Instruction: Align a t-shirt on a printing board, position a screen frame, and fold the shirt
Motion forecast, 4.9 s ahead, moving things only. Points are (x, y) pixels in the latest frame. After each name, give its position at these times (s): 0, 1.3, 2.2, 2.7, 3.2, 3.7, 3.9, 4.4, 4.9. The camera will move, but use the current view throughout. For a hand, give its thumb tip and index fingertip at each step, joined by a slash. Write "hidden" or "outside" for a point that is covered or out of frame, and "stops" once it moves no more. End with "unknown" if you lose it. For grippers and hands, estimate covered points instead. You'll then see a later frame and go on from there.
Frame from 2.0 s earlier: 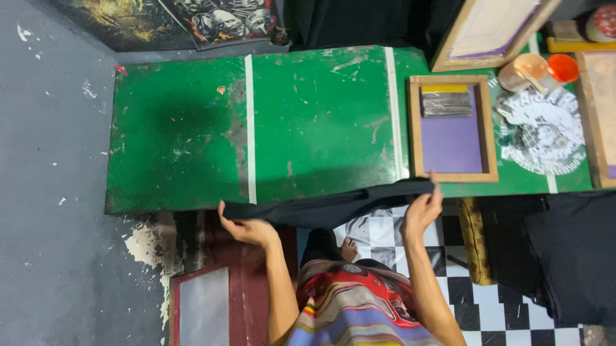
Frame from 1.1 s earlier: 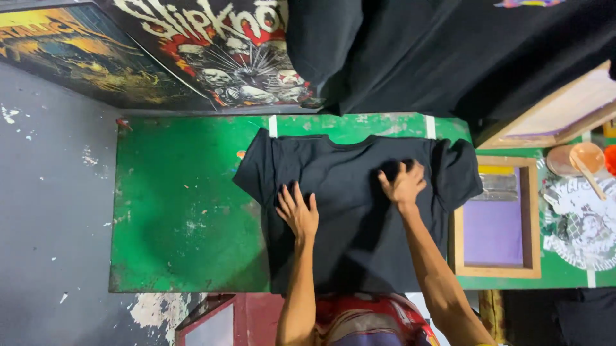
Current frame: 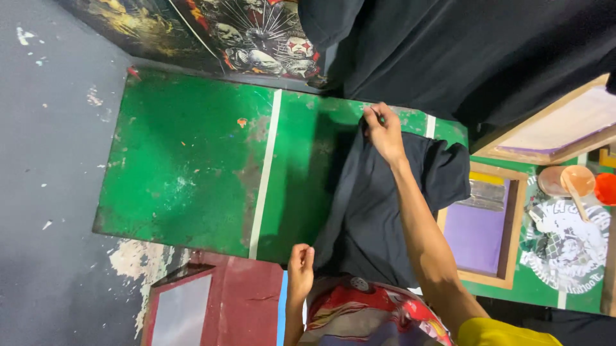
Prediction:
black t-shirt: (380, 211) (372, 194) (376, 183) (381, 186) (384, 190) (374, 185) (377, 185) (376, 185) (366, 188)
left hand: (310, 250)/(311, 249) (342, 135)/(338, 118) (292, 225)/(295, 225) (316, 226)/(310, 220) (411, 122)/(412, 116) (411, 105)/(405, 102) (416, 92)/(415, 82) (424, 112)/(427, 99) (302, 232)/(281, 227)
right hand: (366, 108)/(369, 120) (385, 150)/(409, 131) (403, 249)/(418, 243) (418, 254)/(423, 261) (420, 261)/(426, 263) (426, 262)/(425, 265) (416, 271)/(409, 274) (432, 266)/(431, 273) (417, 256)/(415, 263)

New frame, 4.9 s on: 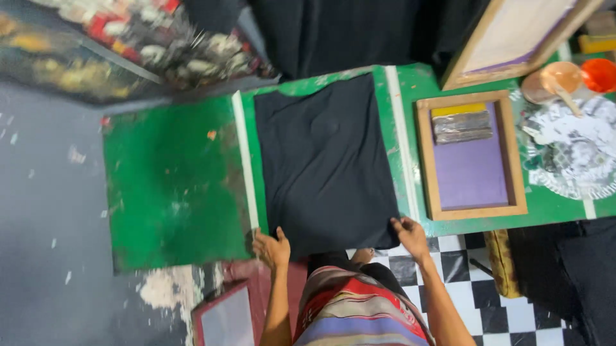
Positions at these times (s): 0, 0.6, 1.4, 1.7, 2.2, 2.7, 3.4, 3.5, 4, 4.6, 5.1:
black t-shirt: (327, 168) (330, 170) (311, 170) (310, 165) (311, 162) (301, 150) (316, 149) (310, 151) (322, 168) stops
small wooden screen frame with purple mesh: (470, 156) (470, 156) (470, 156) (470, 156) (470, 156) (470, 156) (470, 156) (470, 156) (470, 156) (473, 166) (461, 166)
left hand: (278, 228)/(258, 228) (275, 236)/(270, 233) (245, 107)/(243, 92) (244, 96)/(242, 92) (238, 83)/(236, 80) (269, 167)/(256, 154) (270, 214)/(257, 209) (282, 219)/(266, 209) (395, 200)/(397, 192) (449, 166)/(435, 149) (438, 164)/(424, 160)
right hand: (393, 220)/(395, 227) (397, 218)/(407, 220) (338, 98)/(348, 73) (338, 87)/(339, 78) (349, 72)/(350, 63) (326, 162)/(337, 141) (376, 206)/(386, 207) (379, 209)/(387, 207) (468, 193)/(473, 193) (530, 165)/(543, 154) (518, 170)/(528, 159)

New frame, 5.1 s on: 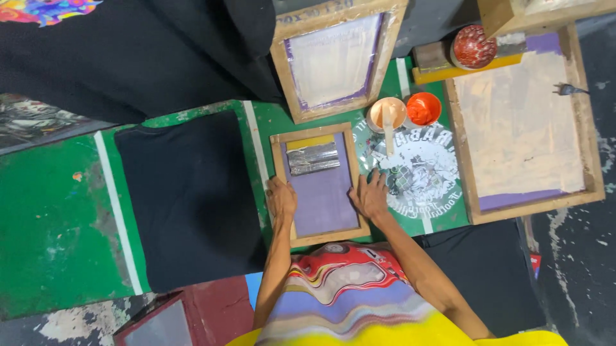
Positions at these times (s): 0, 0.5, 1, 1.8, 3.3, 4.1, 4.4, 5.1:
small wooden screen frame with purple mesh: (319, 185) (284, 187) (198, 195) (188, 187) (178, 189) stops
squeegee with yellow blade: (313, 155) (313, 155) (313, 155) (313, 155) (195, 161) (199, 216) (201, 160) (208, 228)
left hand: (289, 185)/(278, 181) (246, 189)/(236, 187) (152, 199)/(144, 195) (136, 190)/(130, 189) (148, 174)/(144, 149) (152, 223)/(148, 205) (155, 168)/(154, 150) (176, 243)/(157, 216)
right hand: (351, 191)/(362, 180) (311, 195)/(324, 185) (210, 202)/(224, 195) (198, 196)/(214, 191) (186, 191)/(198, 182) stops

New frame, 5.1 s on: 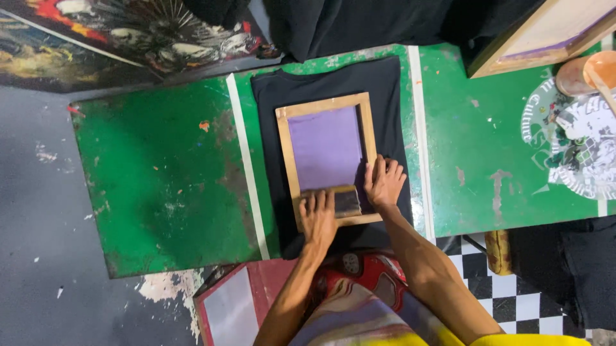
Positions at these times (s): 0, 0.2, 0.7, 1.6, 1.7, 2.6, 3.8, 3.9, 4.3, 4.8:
squeegee with yellow blade: (329, 203) (321, 151) (323, 165) (319, 136) (324, 166) (318, 146) (331, 218) (329, 201) (315, 135) (320, 140)
left hand: (344, 218)/(330, 190) (321, 164)/(321, 140) (319, 169)/(323, 154) (317, 147)/(319, 126) (319, 167)/(322, 155) (314, 148)/(319, 132) (331, 228)/(328, 205) (332, 220)/(327, 188) (313, 147)/(316, 123) (331, 211)/(321, 197)

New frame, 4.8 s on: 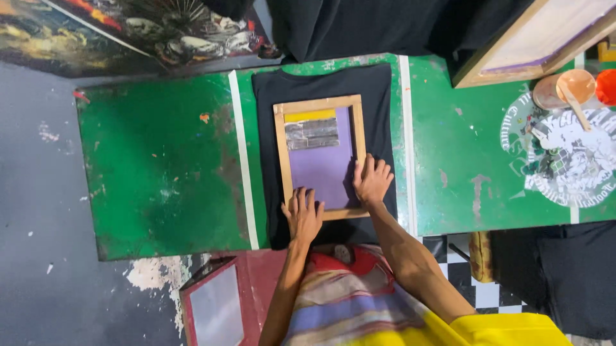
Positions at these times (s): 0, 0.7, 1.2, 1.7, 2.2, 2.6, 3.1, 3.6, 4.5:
small wooden screen frame with purple mesh: (321, 158) (328, 176) (332, 184) (330, 181) (327, 177) (309, 166) (306, 164) stops
squeegee with yellow blade: (312, 130) (312, 130) (312, 130) (312, 130) (312, 130) (301, 135) (306, 132) (314, 212) (312, 213)
left hand: (322, 203)/(313, 190) (319, 235)/(317, 224) (319, 241)/(317, 227) (319, 240)/(317, 227) (318, 237)/(316, 224) (296, 161)/(307, 130) (304, 145)/(313, 120) (315, 222)/(320, 198) (313, 224)/(317, 198)
right hand: (356, 162)/(368, 156) (363, 232)/(366, 219) (367, 241)/(370, 226) (366, 237)/(370, 225) (361, 237)/(364, 223) (347, 181)/(354, 164) stops

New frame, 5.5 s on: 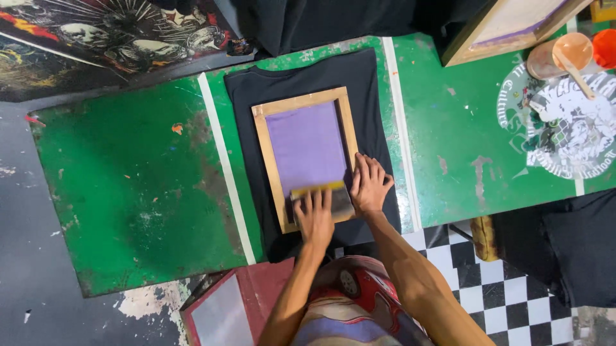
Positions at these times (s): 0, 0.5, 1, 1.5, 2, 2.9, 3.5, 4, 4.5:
small wooden screen frame with purple mesh: (308, 158) (307, 158) (308, 158) (308, 157) (309, 159) (308, 164) (310, 177) (311, 181) (308, 171)
squeegee with yellow blade: (321, 201) (302, 122) (322, 215) (304, 120) (321, 206) (298, 135) stops
left hand: (323, 210)/(329, 186) (306, 140)/(309, 112) (324, 225)/(329, 200) (306, 133)/(311, 109) (322, 217)/(326, 195) (313, 215)/(300, 189) (305, 240)/(303, 228) (308, 242)/(304, 227) (305, 234)/(302, 222)
right hand: (357, 171)/(357, 153) (357, 171)/(357, 153) (358, 171)/(358, 153) (358, 169)/(358, 152) (358, 171)/(357, 154) (349, 180)/(351, 159) (353, 234)/(356, 221) (354, 236)/(355, 222) (351, 230)/(353, 217)

